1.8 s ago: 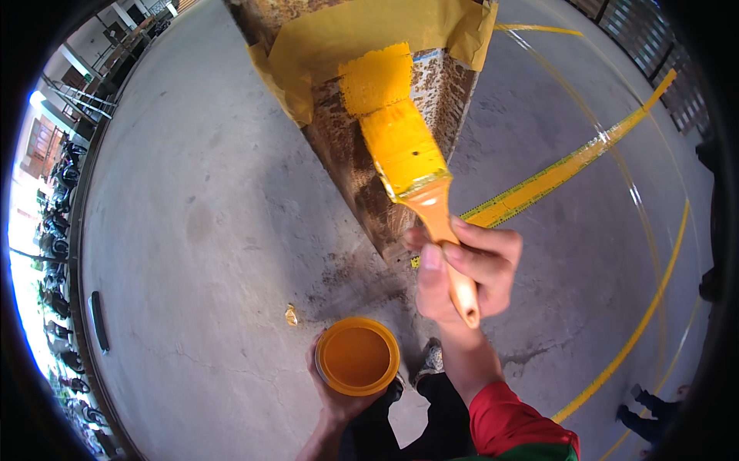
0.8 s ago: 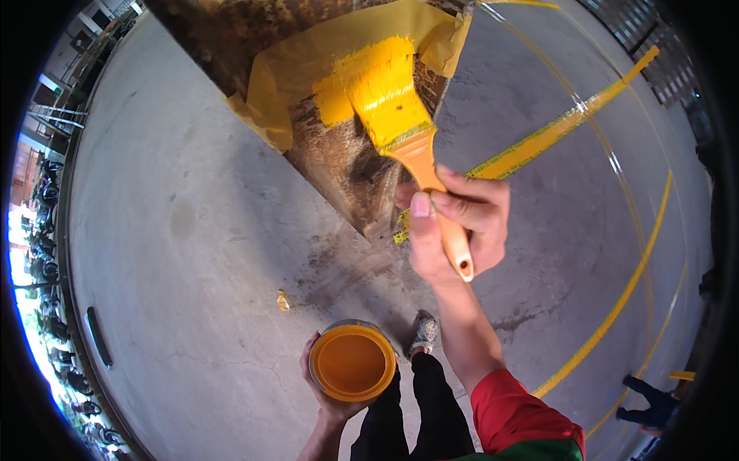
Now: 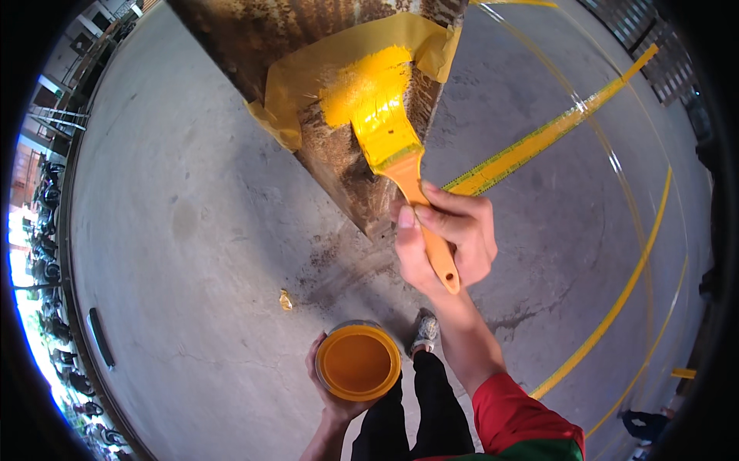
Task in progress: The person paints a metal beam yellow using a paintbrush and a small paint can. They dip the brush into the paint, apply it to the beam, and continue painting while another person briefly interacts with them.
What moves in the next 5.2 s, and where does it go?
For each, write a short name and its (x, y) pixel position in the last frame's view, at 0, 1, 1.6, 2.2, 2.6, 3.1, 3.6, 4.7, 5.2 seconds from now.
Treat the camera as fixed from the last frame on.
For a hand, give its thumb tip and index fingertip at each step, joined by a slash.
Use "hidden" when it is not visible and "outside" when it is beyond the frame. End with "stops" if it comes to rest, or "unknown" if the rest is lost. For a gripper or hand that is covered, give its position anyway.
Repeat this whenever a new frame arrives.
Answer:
wooden-handled paintbrush: (404, 173) (408, 164) (391, 189) (386, 204) (395, 185) (420, 213) (361, 219) (381, 196) (393, 204)
small can of yellow paint: (358, 361) (367, 368) (371, 367) (374, 367) (370, 371) (358, 378) (356, 387) (366, 380) (363, 389)
left hand: (392, 386)/(313, 345) (402, 390)/(327, 354) (404, 390)/(326, 352) (409, 397)/(327, 352) (406, 395)/(326, 356) (393, 400)/(315, 366) (398, 398)/(317, 378) (411, 394)/(324, 374) (407, 402)/(324, 379)
right hand: (403, 212)/(427, 211) (414, 199)/(436, 205) (387, 235)/(412, 242) (385, 238)/(404, 245) (378, 226)/(409, 233) (427, 258)/(442, 256) (365, 285)/(370, 266) (417, 224)/(419, 206) (403, 235)/(417, 214)

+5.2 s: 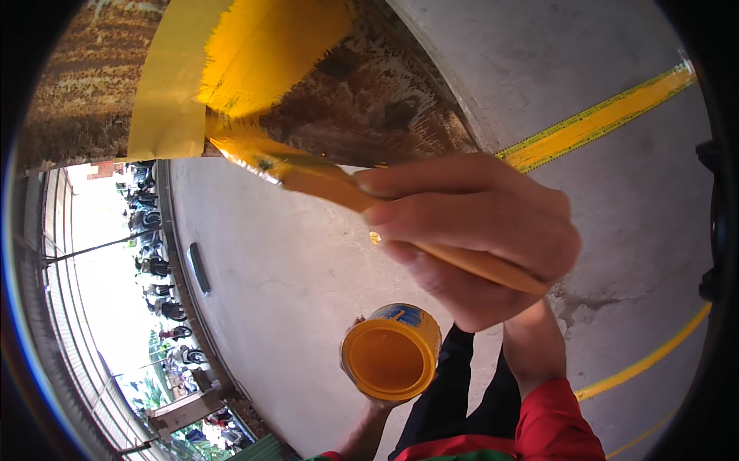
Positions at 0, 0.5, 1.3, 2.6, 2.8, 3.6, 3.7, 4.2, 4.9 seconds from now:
wooden-handled paintbrush: (341, 190) (313, 170) (284, 196) (309, 185) (315, 197) (297, 192) (287, 224) (286, 207) (309, 173)
right hand: (370, 227)/(364, 209) (342, 217)/(348, 199) (314, 269)/(307, 258) (361, 232)/(355, 222) (374, 246)/(371, 238) (348, 262)/(343, 250) (335, 285)/(328, 278) (333, 253)/(316, 249) (361, 227)/(356, 215)

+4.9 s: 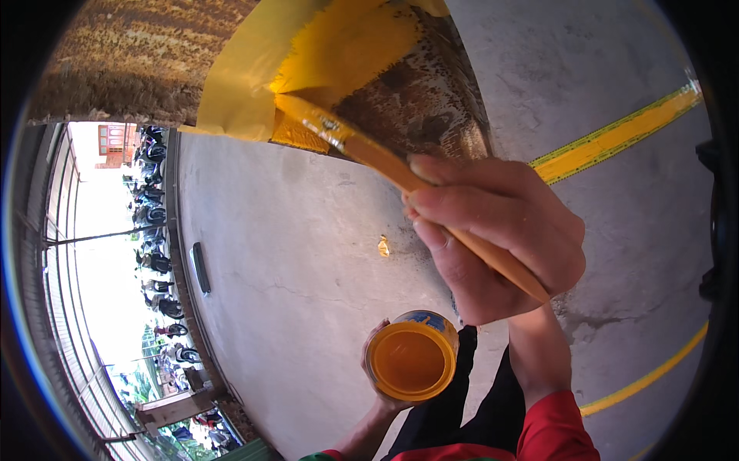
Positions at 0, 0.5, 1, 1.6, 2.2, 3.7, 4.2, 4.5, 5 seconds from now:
wooden-handled paintbrush: (387, 165) (514, 138) (534, 183) (567, 229) (588, 225) (585, 279) (549, 260) (580, 244) (558, 246)
small can of yellow paint: (411, 357) (410, 355) (388, 363) (391, 361) (391, 361) (380, 361) stops
left hand: (444, 384)/(376, 338) (442, 383)/(368, 338) (404, 402)/(351, 336) (398, 401)/(361, 330) (399, 401)/(361, 329) (392, 400)/(351, 330) (389, 399)/(346, 330) stops
right hand: (426, 218)/(433, 203) (510, 194)/(528, 182) (513, 243)/(543, 244) (544, 267)/(562, 293) (555, 259)/(558, 286) (551, 311)/(546, 347) (521, 287)/(506, 327) (549, 280)/(541, 326) (524, 264)/(521, 310)

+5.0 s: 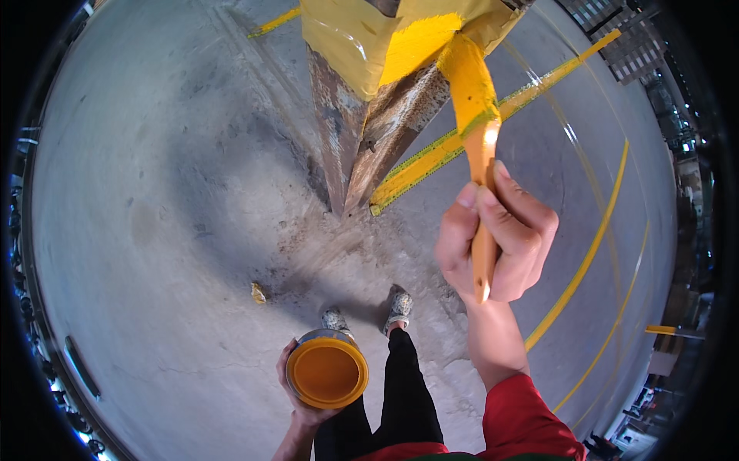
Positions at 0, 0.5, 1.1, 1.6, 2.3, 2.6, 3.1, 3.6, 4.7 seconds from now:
wooden-handled paintbrush: (482, 153) (471, 142) (490, 135) (487, 145) (480, 122) (466, 120) (457, 118) (413, 132) (406, 181)
small can of yellow paint: (327, 370) (327, 367) (332, 367) (334, 367) (330, 363) (328, 362) (329, 359) (327, 362) (346, 365)
left hand: (357, 400)/(282, 353) (360, 399)/(284, 351) (363, 398)/(288, 350) (364, 397)/(289, 350) (360, 396)/(286, 345) (359, 394)/(285, 345) (361, 392)/(286, 341) (362, 393)/(286, 342) (383, 388)/(301, 357)
right hand: (464, 175)/(478, 189) (459, 175)/(475, 186) (478, 156)/(496, 159) (473, 170)/(491, 168) (472, 148)/(480, 148) (460, 149)/(468, 149) (451, 146)/(457, 145) (405, 161)/(422, 162) (419, 217)/(443, 209)

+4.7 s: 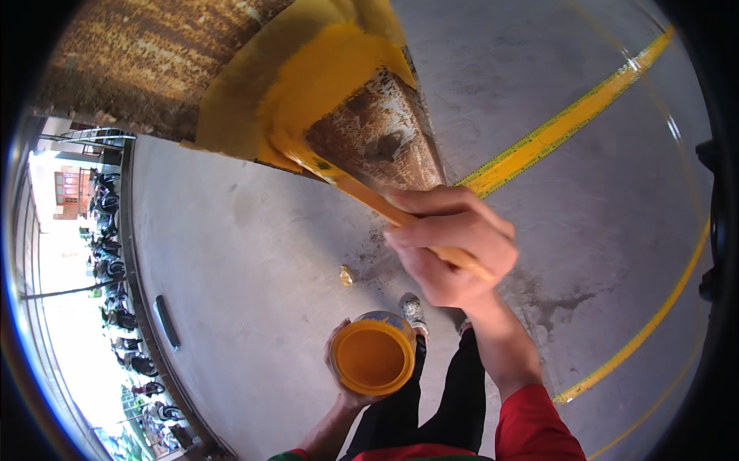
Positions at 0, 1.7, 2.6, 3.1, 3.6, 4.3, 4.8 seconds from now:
wooden-handled paintbrush: (369, 198) (574, 181) (651, 220) (674, 234) (645, 98) (579, 85) (529, 74)
small can of yellow paint: (373, 354) (518, 231) (619, 224) (640, 248) (615, 133) (566, 159) (521, 164)
left hand: (402, 385)/(334, 337) (544, 266)/(471, 207) (630, 224)/(599, 240) (649, 236)/(625, 279) (626, 133)/(604, 152) (590, 155)/(540, 183) (565, 147)/(485, 199)
right hand: (395, 232)/(402, 229) (589, 200)/(591, 182) (652, 224)/(649, 222) (676, 229)/(679, 229) (657, 85)/(660, 85) (585, 60)/(574, 53) (547, 45)/(535, 39)

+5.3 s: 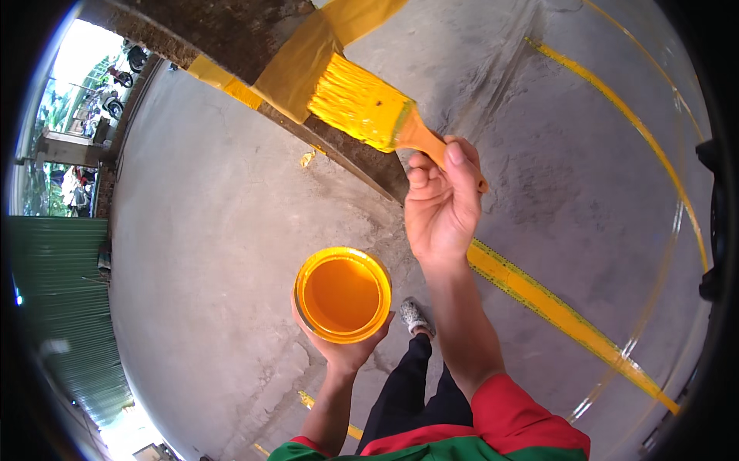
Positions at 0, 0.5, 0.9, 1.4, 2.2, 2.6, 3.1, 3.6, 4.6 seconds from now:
wooden-handled paintbrush: (410, 131) (397, 135) (376, 164) (365, 194) (417, 156) (337, 187) (413, 122) (407, 212) (324, 194)
small can of yellow paint: (343, 295) (341, 317) (339, 321) (338, 324) (346, 326) (343, 326) (342, 327) (347, 314) (303, 318)
left hand: (387, 317)/(303, 285) (382, 336)/(304, 305) (378, 343)/(303, 310) (377, 344)/(304, 312) (383, 344)/(309, 318) (383, 344)/(307, 317) (382, 344)/(306, 319) (382, 333)/(308, 303) (322, 341)/(274, 296)
right hand: (455, 154)/(447, 143) (448, 158)/(447, 152) (385, 200)/(397, 180) (388, 229)/(392, 224) (424, 199)/(436, 181) (348, 225)/(348, 215) (418, 156)/(425, 140) (418, 261)/(432, 255) (339, 235)/(315, 246)

